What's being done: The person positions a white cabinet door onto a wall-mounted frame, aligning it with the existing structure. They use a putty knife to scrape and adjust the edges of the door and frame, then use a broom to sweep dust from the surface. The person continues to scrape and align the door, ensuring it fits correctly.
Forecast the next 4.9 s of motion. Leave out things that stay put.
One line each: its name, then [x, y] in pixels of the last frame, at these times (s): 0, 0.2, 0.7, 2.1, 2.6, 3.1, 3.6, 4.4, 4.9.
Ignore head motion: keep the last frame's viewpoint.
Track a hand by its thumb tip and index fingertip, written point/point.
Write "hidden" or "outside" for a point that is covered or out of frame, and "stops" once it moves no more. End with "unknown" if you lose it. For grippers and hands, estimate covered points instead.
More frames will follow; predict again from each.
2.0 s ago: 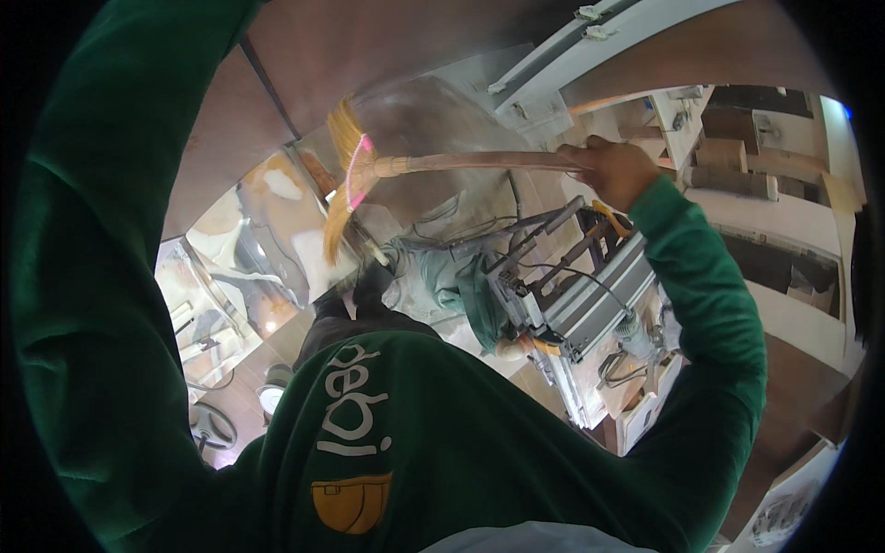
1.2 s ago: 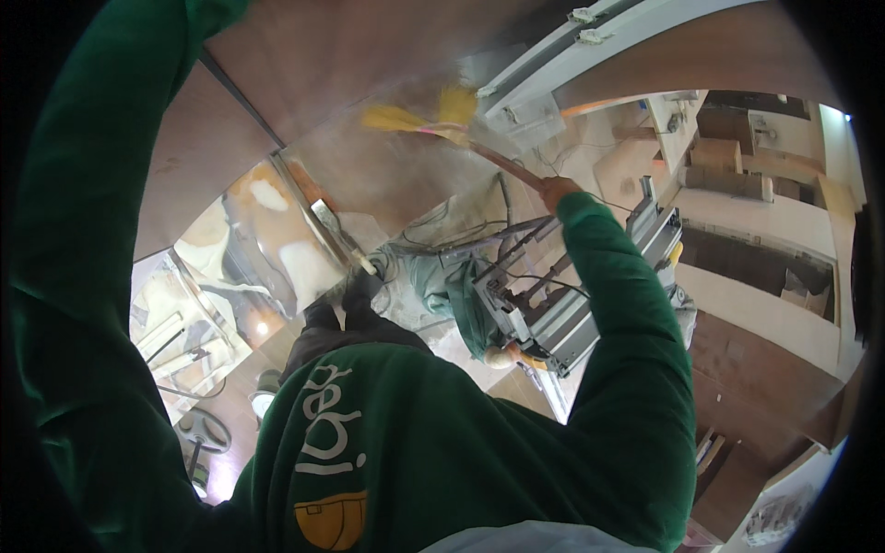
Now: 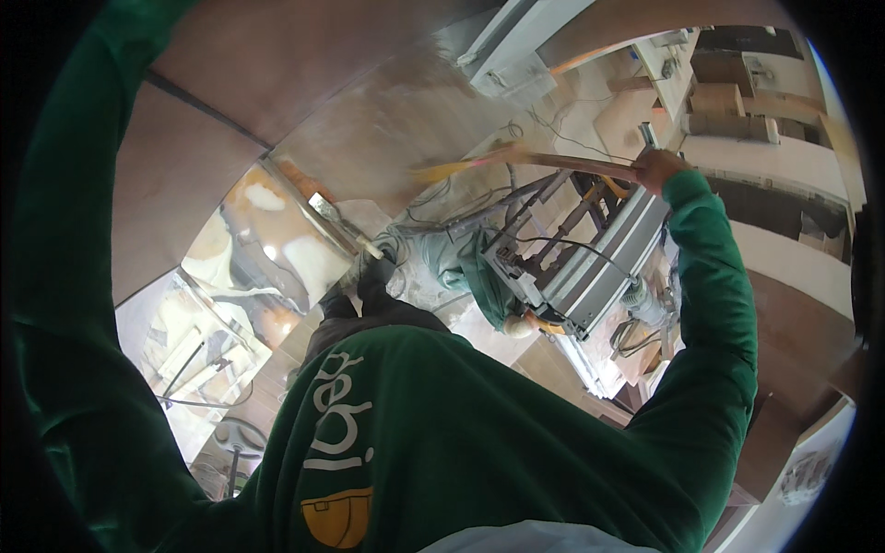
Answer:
straw broom with wooden handle: [532, 158] [458, 164] [593, 116] [598, 104] [507, 146] [602, 114] [655, 216] [694, 379] [660, 328]
right hand: [638, 182]/[636, 176] [588, 162]/[581, 153] [644, 124]/[648, 121] [647, 118]/[649, 113] [621, 130]/[610, 116] [631, 119]/[635, 110] [734, 242]/[741, 235] [640, 411]/[639, 408] [624, 367]/[625, 364]

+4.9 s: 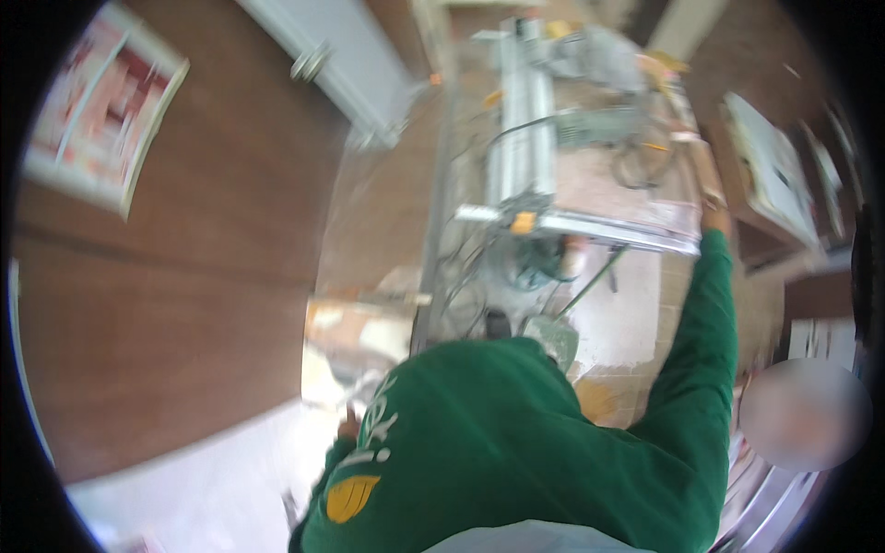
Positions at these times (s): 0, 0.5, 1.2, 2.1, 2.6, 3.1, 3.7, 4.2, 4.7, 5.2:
straw broom with wooden handle: [687, 131] [695, 162] [687, 178] hidden hidden hidden hidden hidden hidden hidden
metal putty knife: [387, 299] [387, 299] [387, 299] [381, 296] [389, 294] [399, 293] [399, 292] [392, 287] [382, 285] [374, 286]
left hand: [358, 413]/[358, 416] [421, 362]/[411, 335] [429, 340]/[412, 325] [336, 298]/[318, 294] stops
right hand: [705, 203]/[708, 200] [690, 198]/[692, 193] [512, 342]/[525, 342] [418, 307]/[417, 296] [425, 306]/[426, 297] [433, 309]/[438, 304] [434, 304]/[437, 296] [423, 295]/[423, 287] [405, 290]/[410, 286] [400, 289]/[408, 294]

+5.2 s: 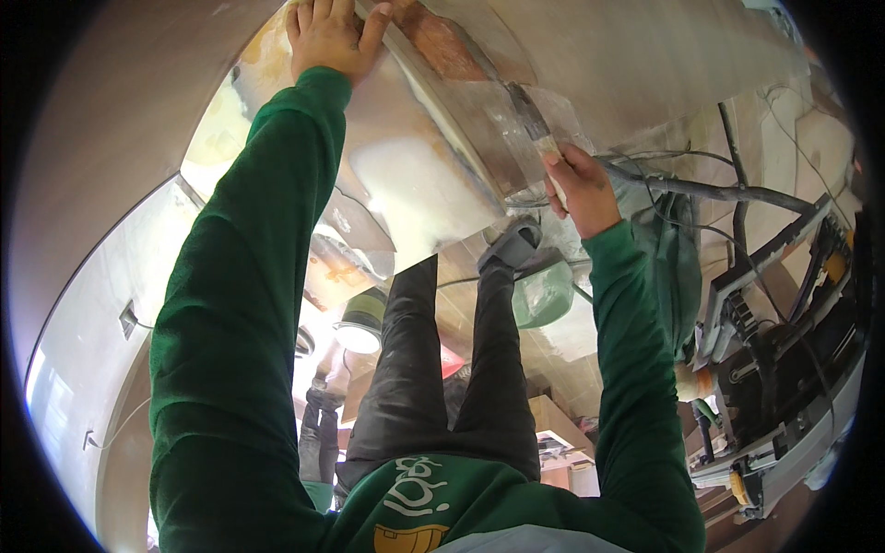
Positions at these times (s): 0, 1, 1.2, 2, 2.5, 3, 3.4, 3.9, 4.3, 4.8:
metal putty knife: [527, 115] [498, 53] [486, 59] [494, 67] [534, 110] [537, 104] [552, 110] [697, 263] [692, 345] [686, 344]
broken brown tile piece: [487, 39] [487, 39] [487, 39] [486, 20] outside outside outside [537, 64] [600, 267] [552, 319]
left hand: [382, 10]/outside [385, 11]/outside [386, 13]/outside [488, 47]/outside [488, 49]/[505, 22] outside unknown
right hand: [543, 151]/[543, 170] [518, 88]/[528, 118] [527, 94]/[534, 128] [532, 65]/[532, 89] [556, 95]/[540, 111] [533, 125]/[540, 139] [535, 151]/[546, 168] [622, 280]/[606, 276] [667, 328]/[655, 326] [632, 340]/[627, 339]

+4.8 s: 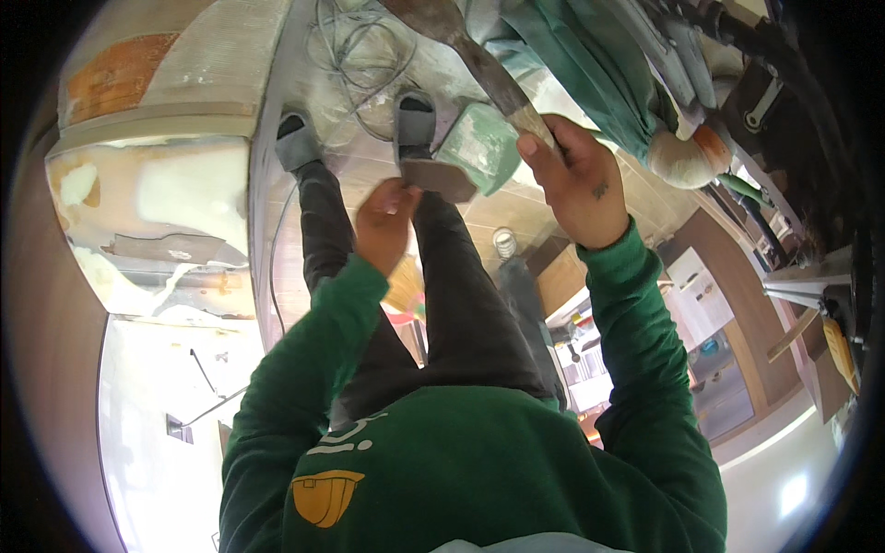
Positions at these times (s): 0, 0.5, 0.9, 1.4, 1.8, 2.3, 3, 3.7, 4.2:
metal putty knife: [480, 65] [431, 76] [290, 93] [119, 82] [95, 90] [120, 70] [113, 77] [120, 66] [129, 79]
left hand: [415, 189]/[413, 189] [378, 198]/[367, 206] [118, 159]/[128, 154] [106, 136]/[84, 137] [112, 131]/[87, 136] stops
right hand: [524, 139]/[527, 142] [483, 157]/[484, 161] [352, 153]/[374, 161] [145, 86]/[173, 63] [112, 91]/[140, 69] [141, 75]/[167, 48] [131, 82]/[159, 55] [146, 70]/[172, 44] [142, 88]/[166, 61]

